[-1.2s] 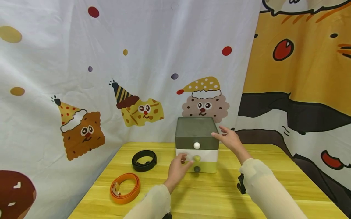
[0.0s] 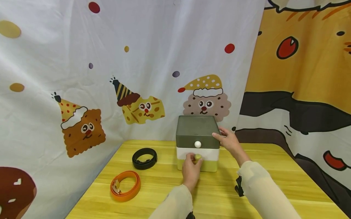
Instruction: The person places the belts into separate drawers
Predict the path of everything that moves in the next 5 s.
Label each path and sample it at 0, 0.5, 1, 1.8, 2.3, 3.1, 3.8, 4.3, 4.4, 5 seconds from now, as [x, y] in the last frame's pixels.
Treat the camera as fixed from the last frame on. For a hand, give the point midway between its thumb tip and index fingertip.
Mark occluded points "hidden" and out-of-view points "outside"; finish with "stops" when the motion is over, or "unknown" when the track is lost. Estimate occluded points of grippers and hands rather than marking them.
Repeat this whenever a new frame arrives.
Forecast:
white drawer with yellow knob: [198, 155] [198, 154] [198, 154] [198, 156] [198, 157] [198, 159] [199, 161] stops
left hand: [200, 158] [200, 157] [200, 158] [200, 160] [200, 162] [201, 166] [201, 170] [202, 173] [202, 174] [202, 176]

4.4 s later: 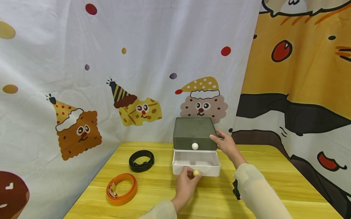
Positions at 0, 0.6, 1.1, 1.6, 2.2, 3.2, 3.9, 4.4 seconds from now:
left hand: [199, 175] [200, 178] [200, 179] [200, 181] [200, 182] [191, 179] [175, 168] [162, 162]

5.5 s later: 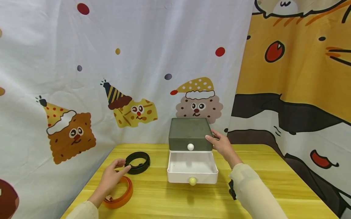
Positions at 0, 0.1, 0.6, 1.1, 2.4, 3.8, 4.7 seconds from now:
coiled orange belt: [119, 193] [119, 193] [119, 193] [119, 193] [117, 192] [119, 190] [127, 179]
left hand: [129, 163] [127, 164] [114, 176] [111, 185] [109, 195] [114, 198] [122, 186]

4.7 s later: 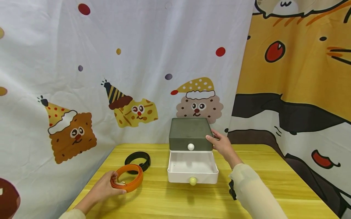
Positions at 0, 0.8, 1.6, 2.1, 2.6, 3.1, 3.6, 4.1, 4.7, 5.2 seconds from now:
coiled orange belt: [127, 178] [142, 166] [161, 161] [174, 160] [183, 162] [187, 165] [190, 165] [191, 164] [193, 164] [194, 164]
left hand: [122, 185] [137, 173] [156, 167] [169, 165] [178, 166] [182, 168] [185, 168] [187, 167] stops

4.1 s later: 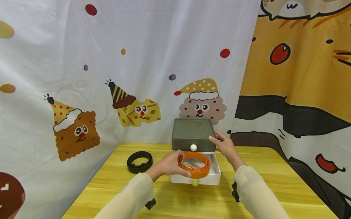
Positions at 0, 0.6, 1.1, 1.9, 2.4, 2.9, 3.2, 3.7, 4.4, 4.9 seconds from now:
left hand: [189, 167] [191, 167] [192, 167] [194, 165] [194, 165] [193, 161] [192, 159] [192, 159] [194, 166] [193, 174]

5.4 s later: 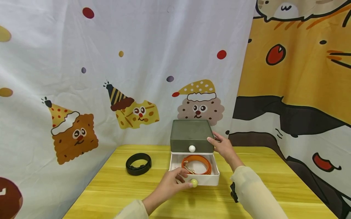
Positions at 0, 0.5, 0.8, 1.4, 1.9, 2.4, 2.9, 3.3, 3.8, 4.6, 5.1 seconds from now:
white drawer with yellow knob: [194, 170] [194, 170] [194, 170] [194, 170] [193, 169] [194, 169] [193, 166] [193, 165] [192, 162] [192, 158] [192, 157]
left hand: [192, 181] [193, 185] [193, 188] [194, 187] [195, 186] [195, 184] [194, 179] [194, 175] [194, 170] [193, 165] [193, 163]

